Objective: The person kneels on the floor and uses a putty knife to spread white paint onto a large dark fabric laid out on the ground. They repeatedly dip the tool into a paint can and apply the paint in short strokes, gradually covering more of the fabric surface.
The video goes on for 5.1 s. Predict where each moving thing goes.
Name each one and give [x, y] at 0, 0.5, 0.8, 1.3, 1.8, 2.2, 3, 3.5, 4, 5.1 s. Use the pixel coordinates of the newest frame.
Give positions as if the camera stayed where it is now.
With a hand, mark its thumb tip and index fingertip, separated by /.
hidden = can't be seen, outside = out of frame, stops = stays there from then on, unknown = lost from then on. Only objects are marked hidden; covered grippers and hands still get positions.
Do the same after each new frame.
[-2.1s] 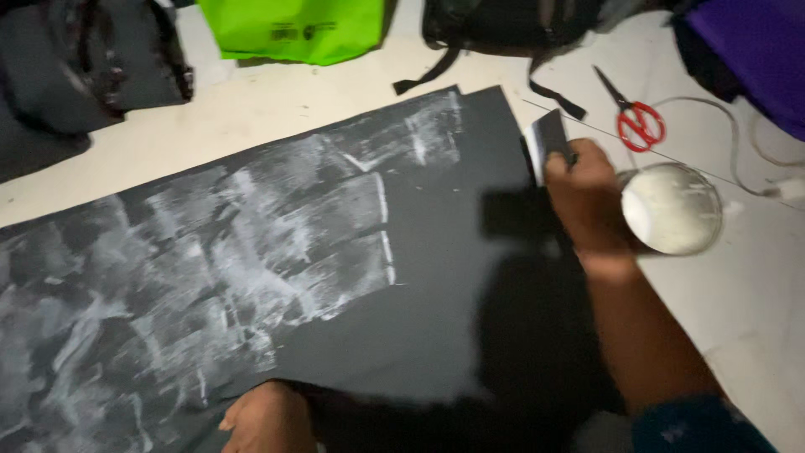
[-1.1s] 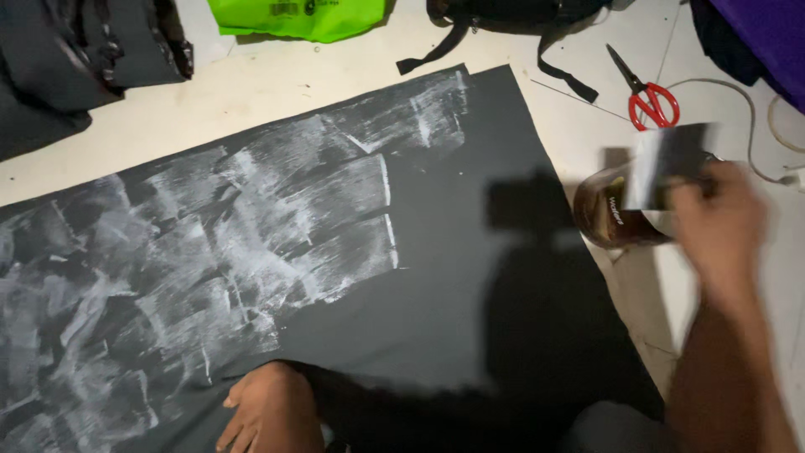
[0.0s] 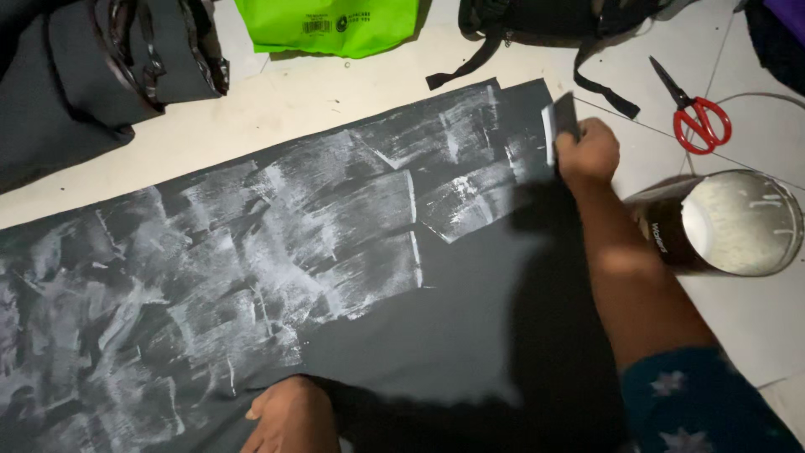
flat putty knife: [560, 126] [541, 104] [400, 195] [582, 137] [691, 213] [747, 203] [554, 215] [552, 195] [458, 212] [287, 152]
right hand: [551, 135]/[561, 132] [539, 112]/[549, 107] [422, 201]/[427, 202] [593, 155]/[603, 147] [695, 231]/[721, 220] [741, 231]/[747, 227] [569, 219]/[579, 214] [549, 207]/[557, 205] [462, 221]/[467, 213] [290, 167]/[294, 157]

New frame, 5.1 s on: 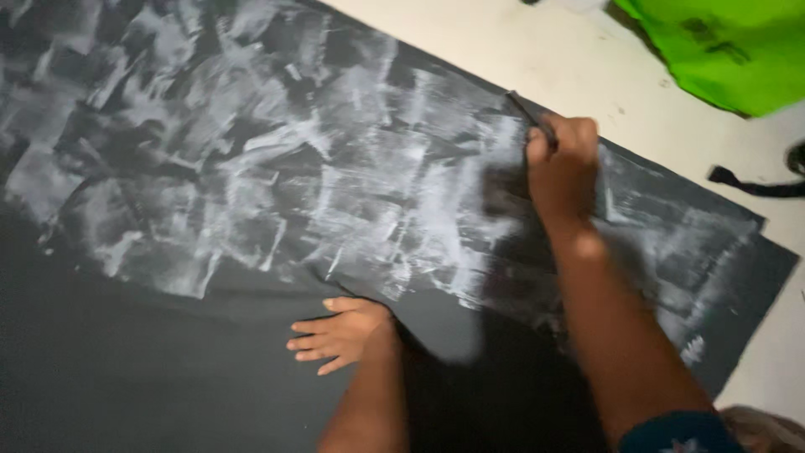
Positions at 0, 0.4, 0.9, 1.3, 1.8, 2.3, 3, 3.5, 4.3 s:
flat putty knife: [530, 117] [520, 263] [536, 311] [516, 311] [513, 295] [513, 295] [518, 292] [594, 408] [561, 438]
left hand: [325, 302]/[290, 329] [334, 298]/[296, 329] [329, 304]/[292, 333] [314, 306]/[279, 331] [312, 306]/[279, 329] [308, 305]/[276, 332] [314, 302]/[279, 328] [330, 279]/[287, 310] [199, 446]/[175, 420]
right hand: [527, 140]/[536, 131] [516, 283]/[518, 288] [534, 327]/[527, 337] [513, 327]/[512, 334] [655, 348]/[683, 355] [674, 357]/[692, 361] [514, 310]/[547, 301] [577, 410]/[573, 403] [542, 445]/[528, 448]

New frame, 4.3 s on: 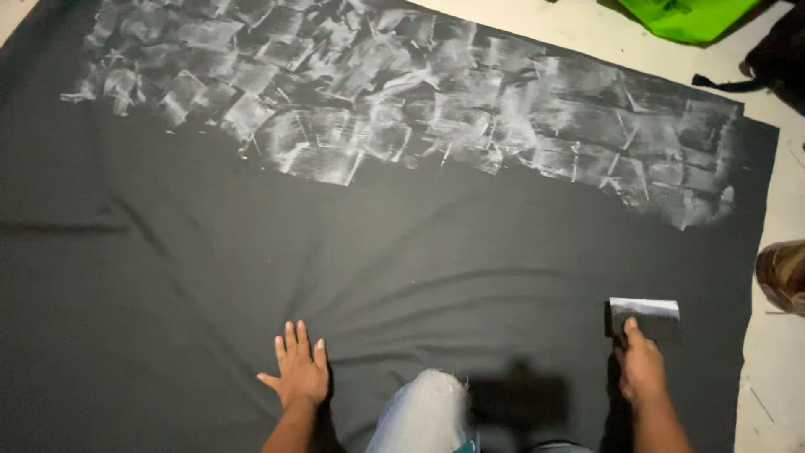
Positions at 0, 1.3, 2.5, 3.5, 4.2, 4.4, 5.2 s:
flat putty knife: [644, 320] outside outside [645, 251] [710, 266] [719, 256] [713, 262]
brown can of white paint: [785, 277] outside outside stops
left hand: [321, 343]/[299, 323] [450, 316]/[402, 255] [446, 316]/[397, 260] stops
right hand: [629, 320]/[616, 339] outside outside [631, 264]/[642, 262] [716, 265]/[739, 269] [736, 266]/[758, 272] [724, 269]/[743, 276]

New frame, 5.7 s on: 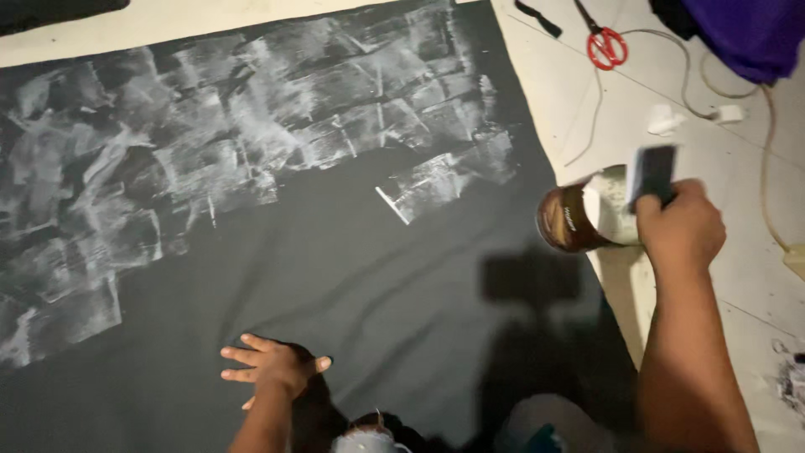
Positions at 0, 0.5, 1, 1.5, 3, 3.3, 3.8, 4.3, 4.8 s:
flat putty knife: [652, 177] [620, 198] [371, 177] [322, 184] [587, 199] [653, 183] [317, 228] [314, 238] [346, 179]
left hand: [328, 357]/[240, 340] [329, 356]/[240, 341] [332, 358]/[243, 339] [333, 359]/[243, 339] [244, 352]/[204, 359] [136, 392]/[144, 450] [132, 382]/[141, 452] stops
right hand: [640, 199]/[662, 195] [623, 215]/[645, 212] [382, 184]/[394, 176] [340, 195]/[343, 184] [587, 211]/[604, 206] [646, 183]/[651, 200] [322, 225]/[334, 230] [328, 250]/[338, 250] [351, 194]/[361, 186]

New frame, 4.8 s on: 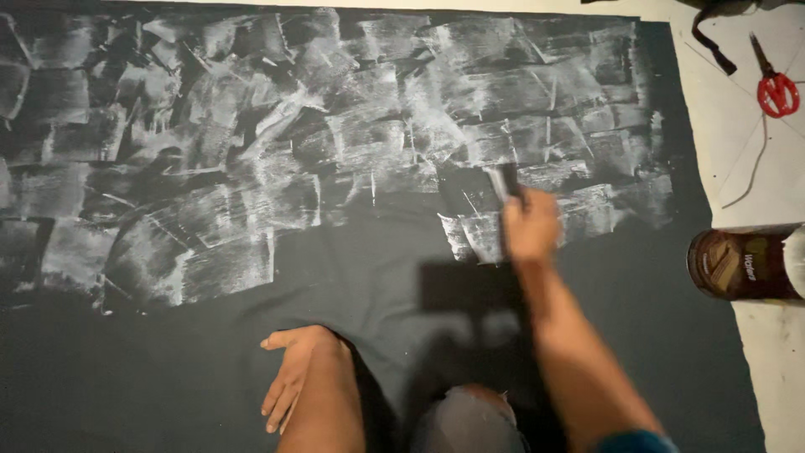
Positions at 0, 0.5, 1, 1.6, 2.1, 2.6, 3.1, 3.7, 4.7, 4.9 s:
flat putty knife: [506, 185] [530, 174] [527, 221] [741, 273] [749, 354] [758, 397] [750, 359] [739, 325] [697, 236] [669, 233]
brown can of white paint: [755, 264] [755, 264] [755, 264] [755, 264] [790, 336] [803, 375] outside stops
left hand: [261, 348]/[262, 420] [258, 348]/[261, 422] [254, 350]/[261, 416] [247, 351]/[268, 389] [250, 351]/[281, 367] unknown
right hand: [509, 201]/[519, 195] [519, 185]/[531, 181] [550, 221]/[563, 228] [748, 277]/[767, 281] [757, 366]/[774, 365] [757, 400]/[773, 396] [755, 372]/[770, 367] [756, 346]/[749, 342] [689, 233]/[702, 231] [689, 230]/[705, 226]

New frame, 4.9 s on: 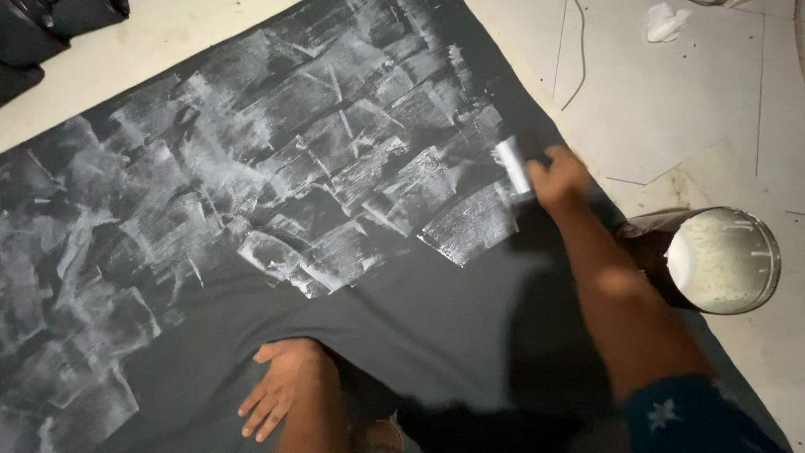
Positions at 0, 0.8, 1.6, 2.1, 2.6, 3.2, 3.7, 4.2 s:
flat putty knife: [521, 164] [549, 186] [487, 165] [503, 123] [457, 147] [676, 282] [547, 314] [573, 308]
left hand: [250, 362]/[234, 418] [248, 359]/[232, 416] [253, 359]/[236, 417] [252, 358]/[234, 417] [251, 358]/[232, 420] [290, 336]/[238, 383] [232, 446]/[202, 442] outside
right hand: [535, 152]/[550, 139] [535, 201]/[547, 197] [495, 171]/[497, 161] [502, 135]/[511, 128] [455, 145]/[465, 141] [675, 302]/[672, 294] [560, 331]/[561, 317] [585, 322]/[593, 323]

